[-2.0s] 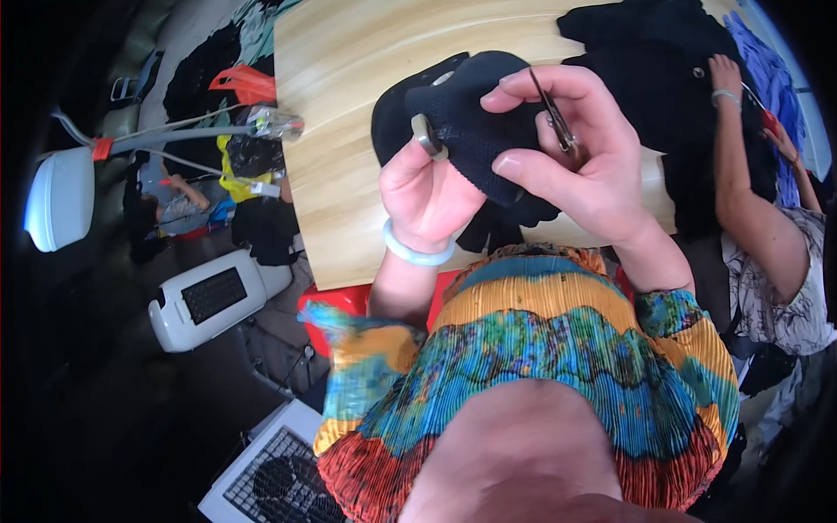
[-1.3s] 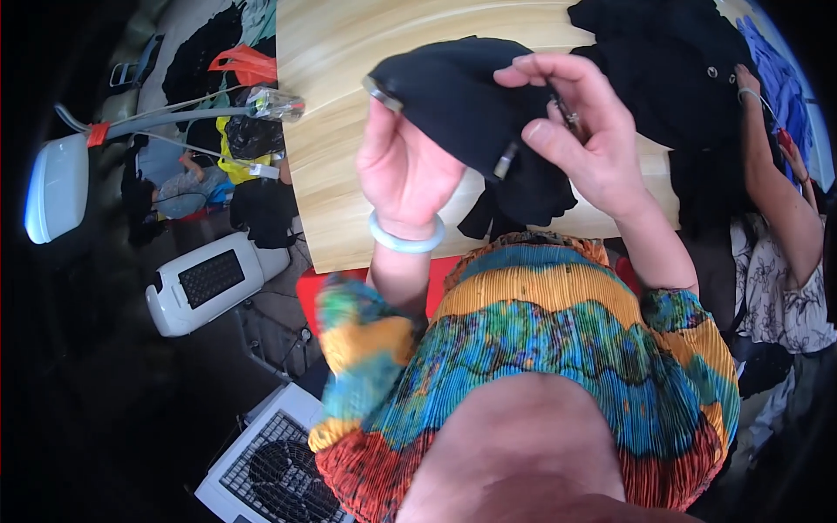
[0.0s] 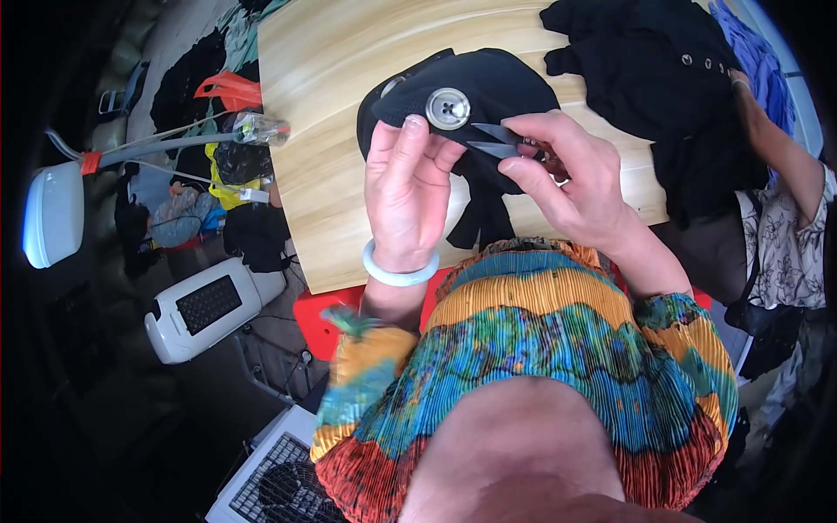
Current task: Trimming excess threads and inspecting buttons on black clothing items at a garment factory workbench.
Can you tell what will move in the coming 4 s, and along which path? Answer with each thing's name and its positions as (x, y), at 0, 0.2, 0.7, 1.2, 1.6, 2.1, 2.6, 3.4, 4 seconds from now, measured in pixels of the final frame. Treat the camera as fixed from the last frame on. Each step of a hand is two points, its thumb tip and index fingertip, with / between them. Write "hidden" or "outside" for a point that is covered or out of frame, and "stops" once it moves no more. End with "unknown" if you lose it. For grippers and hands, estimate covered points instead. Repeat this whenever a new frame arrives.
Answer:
black buttoned garment: (458, 102) (458, 99) (465, 98) (462, 116) (467, 121) (460, 124) (452, 114) (463, 101) (468, 99)
metal thread snips: (515, 143) (508, 135) (510, 121) (526, 110) (528, 87) (523, 89) (551, 137) (538, 194) (556, 128)
left hand: (409, 119)/(412, 98) (407, 127)/(416, 94) (418, 120)/(433, 98) (392, 104)/(419, 87) (411, 111)/(458, 98) (450, 142)/(477, 131) (468, 132)/(482, 130) (479, 137)/(474, 106) (455, 139)/(434, 126)
right hand: (508, 163)/(519, 128) (505, 157)/(515, 125) (509, 136)/(519, 113) (500, 126)/(501, 78) (504, 108)/(501, 78) (502, 107)/(501, 77) (527, 144)/(527, 119) (523, 174)/(514, 158) (509, 140)/(511, 98)

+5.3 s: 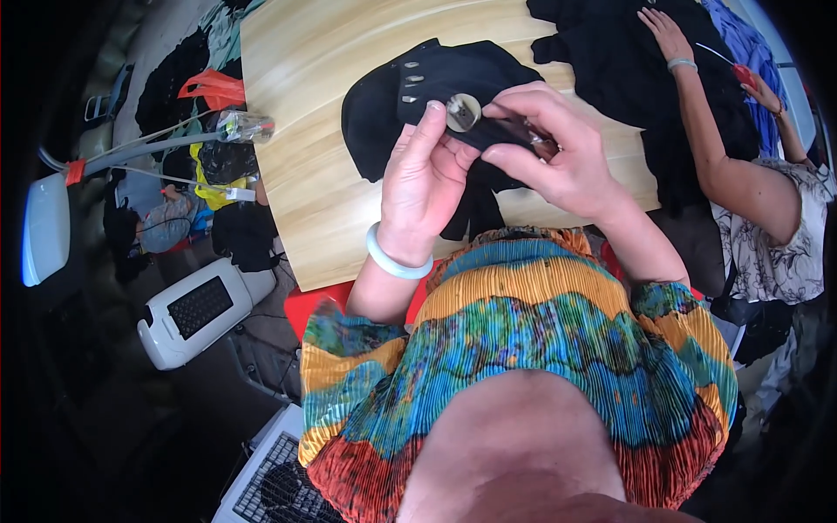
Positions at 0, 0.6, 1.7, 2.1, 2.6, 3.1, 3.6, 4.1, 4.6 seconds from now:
black buttoned garment: (445, 94) (458, 102) (463, 96) (465, 99) (467, 95) (467, 96) (464, 98) (460, 114) (475, 122)
metal thread snips: (530, 135) (535, 127) (519, 140) (536, 117) (556, 133) (518, 143) (524, 144) (563, 133) (588, 127)
left hand: (426, 106)/(453, 96) (432, 123)/(461, 103) (454, 123)/(477, 120) (452, 129)/(485, 110) (425, 133)/(447, 107) (426, 145)/(448, 111) (450, 156)/(457, 117) (521, 197)/(540, 186) (532, 214)/(539, 200)
right hand: (495, 145)/(499, 108) (502, 132)/(507, 114) (511, 149)/(517, 128) (533, 119)/(536, 98) (547, 154)/(551, 115) (515, 160)/(520, 140) (515, 153)/(519, 134) (523, 127)/(512, 116) (570, 151)/(551, 115)

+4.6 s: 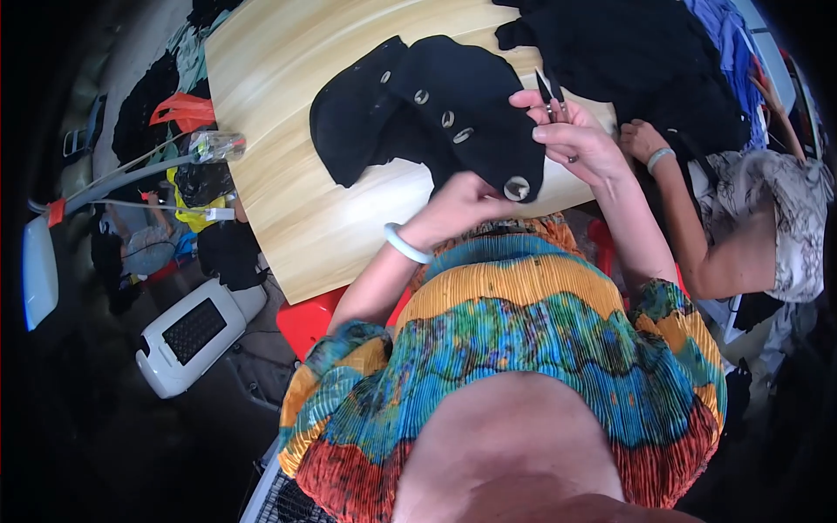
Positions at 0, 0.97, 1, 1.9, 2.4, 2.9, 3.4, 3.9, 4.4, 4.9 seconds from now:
black buttoned garment: (438, 115) (499, 114) (502, 112) (700, 116) (718, 146) (716, 132) (698, 126) (672, 117) (683, 121) (662, 127)
metal thread snips: (555, 107) (612, 103) (607, 102) (742, 113) (758, 128) (752, 123) (735, 119) (712, 105) (712, 114) (708, 121)
left hand: (506, 203)/(513, 188) (492, 96)/(478, 65) (498, 97)/(480, 61) (719, 71)/(701, 24) (738, 81)/(731, 41) (733, 72)/(722, 41) (720, 69)/(710, 37) (682, 50)/(683, 25) (696, 71)/(695, 34) (671, 49)/(672, 34)
right hand: (538, 134)/(515, 99) (593, 129)/(581, 95) (587, 124)/(576, 93) (722, 92)/(719, 75) (745, 107)/(745, 92) (734, 97)/(740, 83) (714, 95)/(722, 81) (686, 90)/(701, 71) (683, 96)/(705, 81) (686, 90)/(708, 83)

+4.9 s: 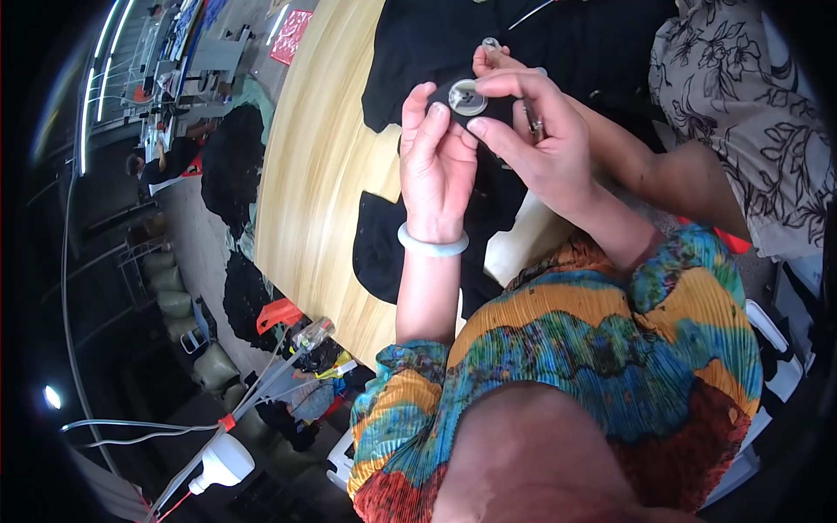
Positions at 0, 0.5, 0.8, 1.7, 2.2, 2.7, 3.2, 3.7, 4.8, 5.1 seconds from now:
black buttoned garment: (484, 203) (494, 187) (495, 187) (423, 223) (468, 206) (467, 217) (485, 196) (490, 179) (423, 196) (421, 197)
metal thread snips: (532, 118) (534, 92) (532, 90) (546, 114) (556, 146) (541, 163) (550, 128) (545, 101) (495, 181) (495, 173)
left hand: (431, 111)/(422, 86) (451, 118)/(428, 95) (455, 120)/(433, 98) (457, 166)/(498, 175) (429, 156)/(436, 148) (419, 185)/(408, 160) (440, 155)/(442, 135) (444, 142)/(446, 125) (400, 229)/(419, 167) (435, 211)/(425, 171)
right hand: (481, 123)/(486, 86) (497, 100)/(485, 86) (501, 100)/(485, 93) (515, 137)/(508, 113) (529, 183)/(516, 154) (504, 189)/(490, 160) (505, 137)/(502, 124) (507, 112)/(500, 108) (457, 213)/(447, 179) (459, 204)/(451, 172)

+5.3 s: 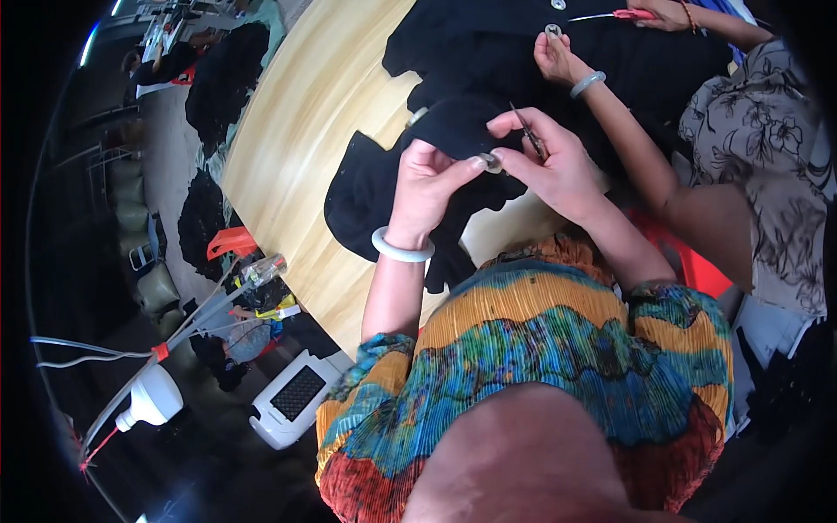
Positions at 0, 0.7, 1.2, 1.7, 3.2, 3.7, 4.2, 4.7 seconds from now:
black buttoned garment: (445, 146) (425, 180) (420, 184) (405, 181) (401, 193) (405, 188) (388, 192) (390, 186)
metal thread snips: (531, 135) (520, 162) (518, 133) (510, 189) (499, 179) (491, 182) (491, 154) (483, 176)
left hand: (479, 163)/(471, 132) (487, 196)/(492, 190) (484, 189)/(482, 172) (435, 182)/(445, 173) (482, 204)/(489, 191) (472, 199)/(480, 187) (425, 174)/(448, 180) (432, 188)/(434, 186)
right hand: (502, 153)/(499, 127) (490, 185)/(482, 155) (487, 166)/(484, 141) (473, 201)/(466, 175) (477, 204)/(463, 159) (475, 192)/(467, 165) (469, 177)/(466, 166) (471, 185)/(459, 160)

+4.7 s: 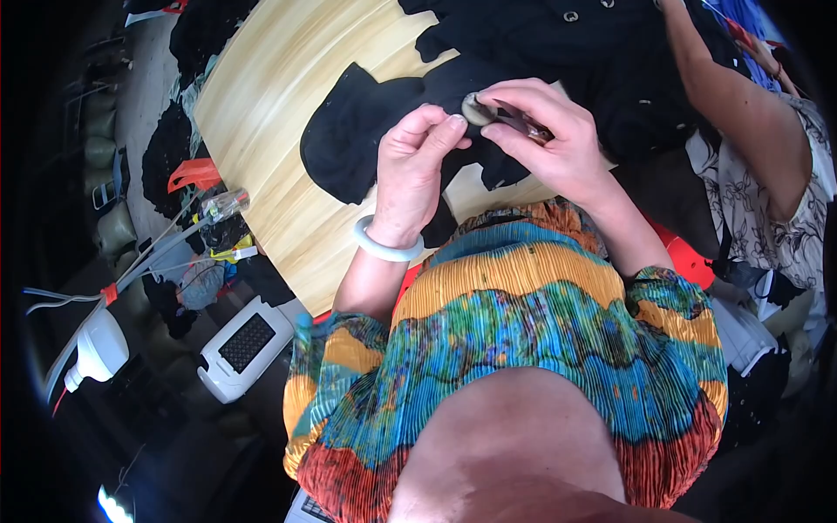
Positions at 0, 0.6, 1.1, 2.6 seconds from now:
black buttoned garment: (405, 107) (406, 117) (415, 132) hidden
metal thread snips: (515, 119) (541, 117) (564, 128) (563, 153)
left hand: (453, 119)/(457, 117) (471, 146)/(447, 128) (335, 161)/(339, 148) unknown
right hand: (499, 125)/(492, 95) (508, 133)/(506, 106) (525, 136)/(508, 106) (546, 163)/(540, 148)

